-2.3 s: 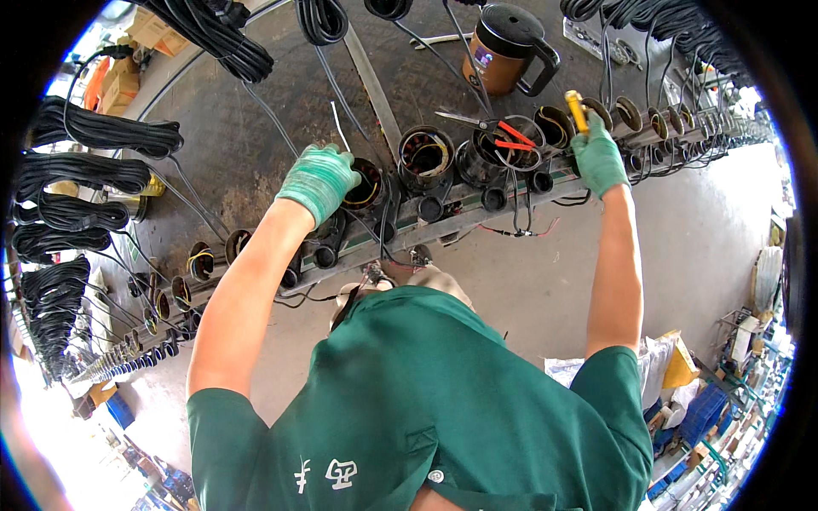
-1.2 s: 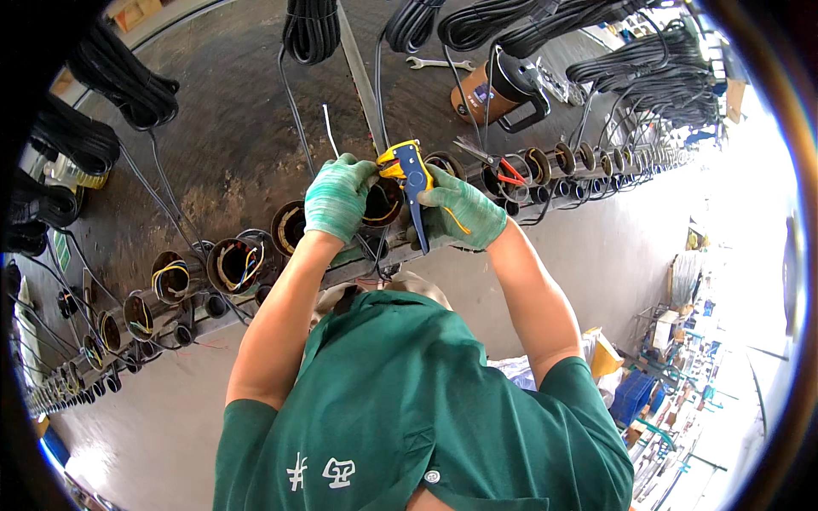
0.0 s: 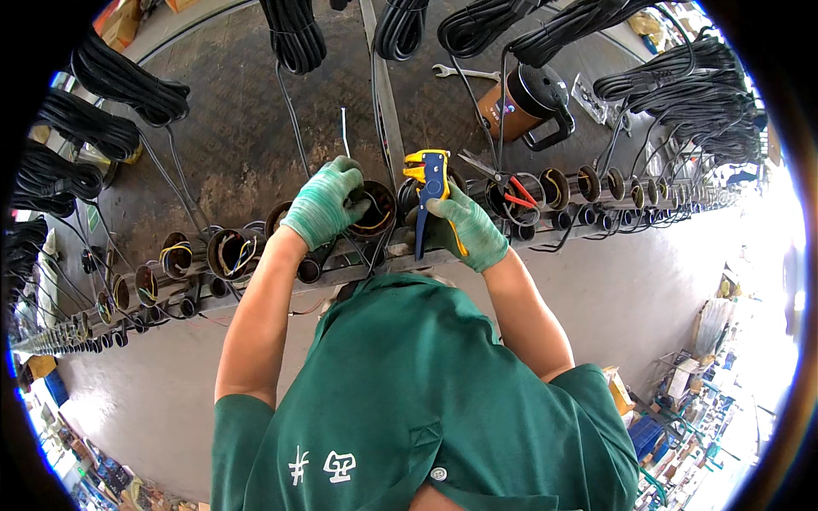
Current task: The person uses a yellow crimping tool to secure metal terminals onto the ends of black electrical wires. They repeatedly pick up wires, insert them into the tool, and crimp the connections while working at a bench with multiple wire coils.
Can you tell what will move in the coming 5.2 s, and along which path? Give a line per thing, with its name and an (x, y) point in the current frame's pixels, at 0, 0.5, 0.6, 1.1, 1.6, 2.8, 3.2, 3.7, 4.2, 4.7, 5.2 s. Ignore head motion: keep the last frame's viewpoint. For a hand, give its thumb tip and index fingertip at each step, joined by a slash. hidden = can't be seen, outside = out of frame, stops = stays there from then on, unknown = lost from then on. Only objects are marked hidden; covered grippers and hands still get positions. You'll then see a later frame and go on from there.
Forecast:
yellow and blue wire stripping tool: (433, 178) (430, 188) (423, 185) (403, 180) (423, 148) (435, 184) (393, 187) (386, 188) (451, 153) (531, 187) (519, 204)
thin motor lead wires: (366, 198) (371, 182) (367, 176) (367, 179) (361, 173) (368, 209) (362, 191) (356, 193) (358, 191) (369, 196) (382, 203)
left hand: (361, 198)/(360, 184) (364, 191)/(362, 177) (361, 187)/(357, 174) (359, 186)/(359, 175) (354, 182)/(353, 174) (356, 223)/(360, 212) (353, 203)/(353, 190) (351, 203)/(350, 190) (354, 200)/(351, 187) (403, 188)/(423, 181) (413, 184)/(422, 179)
right hand: (431, 201)/(419, 183) (425, 220)/(416, 198) (418, 218)/(409, 196) (407, 208)/(394, 192) (419, 180)/(406, 160) (436, 214)/(418, 191) (398, 217)/(385, 199) (390, 212)/(381, 206) (450, 189)/(438, 164) (518, 213)/(512, 191) (506, 231)/(502, 208)

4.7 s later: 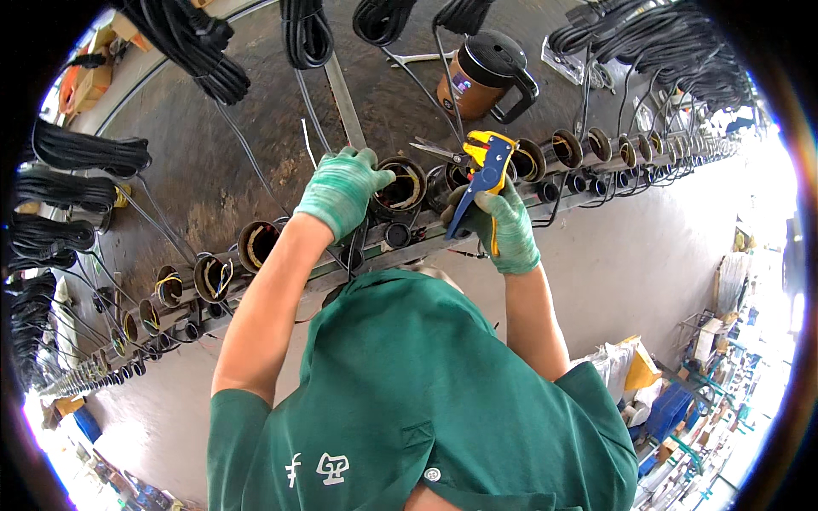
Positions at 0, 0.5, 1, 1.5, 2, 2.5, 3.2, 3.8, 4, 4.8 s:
yellow and blue wire stripping tool: (492, 162) (486, 183) (477, 187) (451, 185) (449, 184) (469, 178) (446, 179) (445, 175) (456, 174) (491, 189)
thin motor lead wires: (400, 185) (393, 178) (409, 156) (419, 171) (417, 172) (417, 168) (415, 161) (413, 162) (416, 161) (403, 185)
left hand: (363, 188)/(382, 177) (372, 182)/(381, 175) (399, 163)/(401, 151) (406, 181)/(407, 167) (405, 183)/(407, 168) (405, 172)/(408, 160) (401, 171)/(413, 151) (401, 173)/(410, 154) (405, 166)/(411, 151) (391, 176)/(399, 163)
right hand: (480, 193)/(475, 170) (474, 213)/(469, 190) (466, 221)/(461, 190) (445, 218)/(434, 186) (448, 216)/(434, 191) (464, 210)/(450, 184) (441, 212)/(431, 181) (440, 202)/(433, 186) (453, 205)/(439, 181) (483, 218)/(472, 192)

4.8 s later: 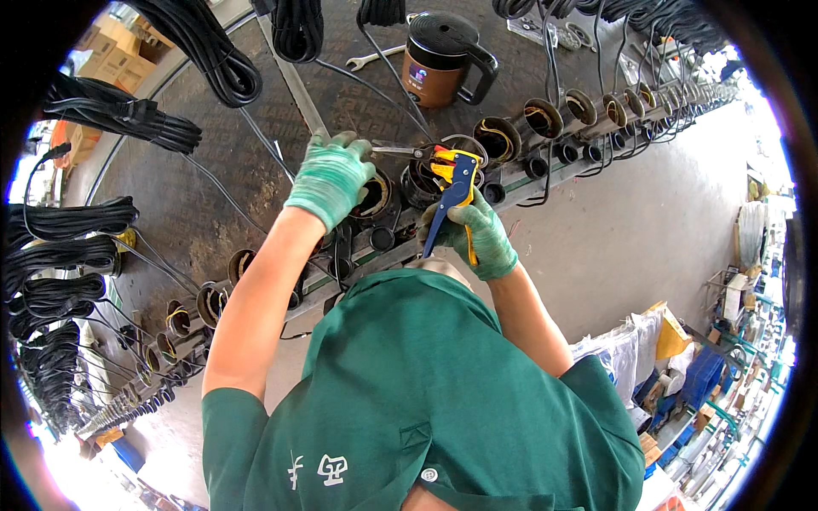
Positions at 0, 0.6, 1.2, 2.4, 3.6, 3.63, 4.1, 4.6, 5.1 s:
yellow and blue wire stripping tool: (460, 179) (466, 186) (445, 188) (431, 195) (410, 156) (409, 158) (408, 156) (384, 95) (516, 175)
red-handled scissors: (422, 152) (422, 152) (422, 152) (422, 152) hidden hidden (388, 156) (371, 124) (374, 110)
thin motor lead wires: (371, 192) (375, 192) (388, 199) (396, 185) (391, 185) (391, 185) (392, 183) (382, 177) hidden
left hand: (360, 184)/(365, 169) (361, 187)/(366, 174) (375, 197)/(377, 186) (383, 190)/(386, 182) (383, 195)/(384, 186) (383, 195)/(384, 186) (387, 193)/(385, 186) (386, 174)/(388, 173) (389, 180)/(400, 174)
right hand: (454, 211)/(443, 186) (458, 218)/(446, 192) (437, 222)/(428, 193) (427, 232)/(413, 202) (442, 161)/(430, 147) (441, 162)/(429, 148) (445, 162)/(425, 141) (401, 120)/(408, 99) (508, 196)/(499, 177)

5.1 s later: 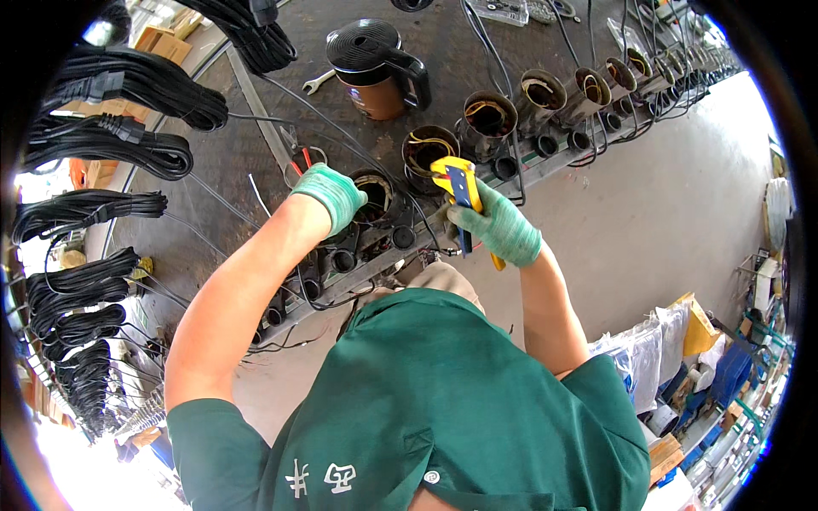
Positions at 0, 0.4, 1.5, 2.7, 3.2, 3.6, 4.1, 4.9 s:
yellow and blue wire stripping tool: (460, 185) (468, 225) (422, 177) (394, 156) (386, 155) (384, 153) (397, 130) (385, 128)
thin motor lead wires: (371, 195) (361, 198) (369, 192) (362, 172) (354, 172) (349, 173) (352, 170) (360, 170)
left hand: (333, 208)/(350, 198) (332, 205)/(353, 189) (343, 208)/(352, 203) (357, 181)/(360, 168) (356, 178)/(354, 168) (352, 176)/(352, 168) (358, 179)/(359, 166) (368, 179)/(362, 168)
right hand: (448, 212)/(445, 189) (453, 249)/(455, 228) (416, 212)/(409, 174) (405, 179)/(395, 177) (397, 181)/(389, 177) (391, 179)/(386, 175) (390, 180)/(384, 140) (377, 162)/(373, 135)

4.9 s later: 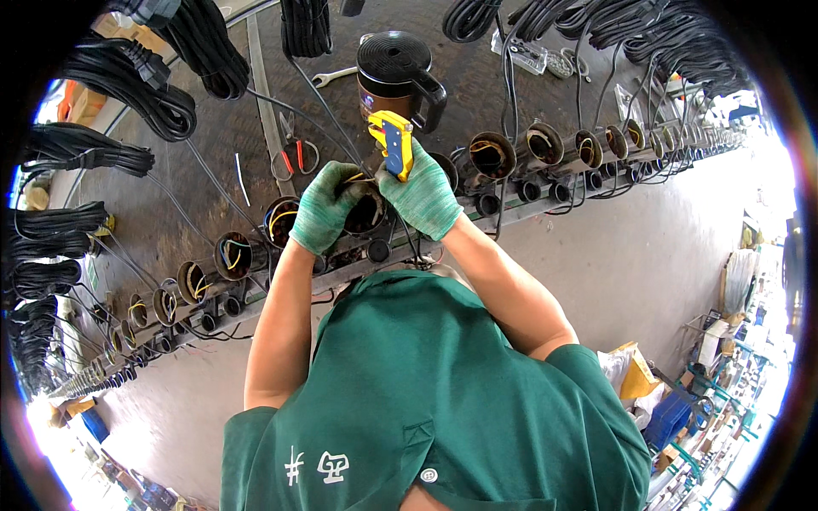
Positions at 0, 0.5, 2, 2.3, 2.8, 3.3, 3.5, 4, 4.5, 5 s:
yellow and blue wire stripping tool: (395, 144) (406, 145) (395, 171) (391, 170) (414, 150) (358, 151) (383, 141) (405, 137) (391, 128) (425, 32)
left hand: (363, 189)/(360, 176) (354, 184)/(355, 175) (350, 178)/(351, 169) (351, 177)/(351, 168) (351, 176)/(351, 167) (354, 184)/(355, 169) (355, 182)/(351, 163) (351, 181)/(347, 169) (355, 184)/(351, 171) (356, 177)/(351, 172)
right hand: (378, 175)/(382, 148) (392, 175)/(391, 156) (396, 193)/(382, 181) (391, 189)/(383, 183) (394, 187)/(399, 156) (353, 179)/(362, 151) (362, 174)/(370, 144) (372, 164)/(382, 145) (364, 159)/(369, 137) (392, 70)/(404, 49)

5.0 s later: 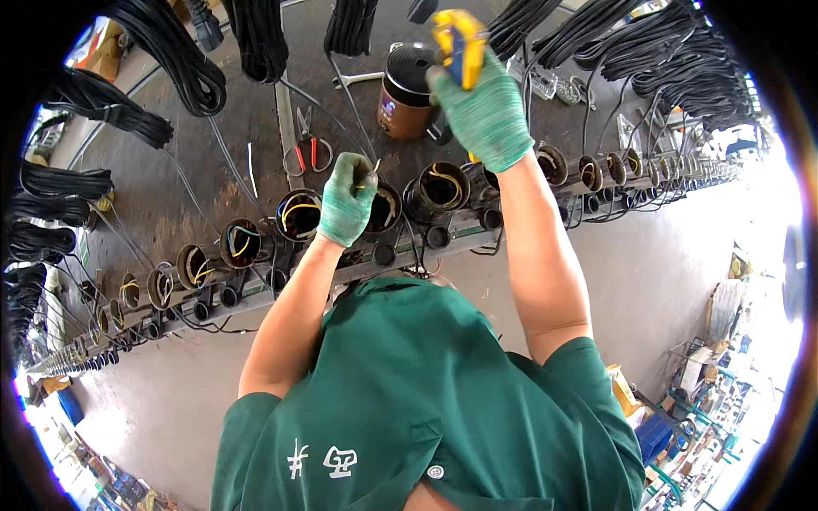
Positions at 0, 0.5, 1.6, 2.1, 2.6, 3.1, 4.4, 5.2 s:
yellow and blue wire stripping tool: (460, 49) (376, 172) (424, 169) (411, 174) (428, 153) (541, 174) (507, 205) (506, 221)
thin motor lead wires: (369, 174) (361, 189) (374, 170) (375, 175) (372, 168) (385, 211) stops
thin motor lead wires: (444, 184) (444, 184) (444, 184) (444, 184) (444, 184) (444, 184) (478, 190) (486, 209)
left hand: (371, 178)/(367, 173) (363, 172)/(374, 160) (371, 178)/(374, 173) (373, 184)/(374, 177) (371, 176)/(372, 172) (395, 178)/(397, 149) (462, 200)/(463, 191) (470, 216)/(472, 205)
right hand: (426, 79)/(437, 62) (367, 198)/(377, 171) (419, 181)/(406, 175) (420, 187)/(405, 188) (430, 164)/(413, 156) (540, 185)/(520, 172) (502, 232)/(490, 203) (504, 242)/(493, 223)

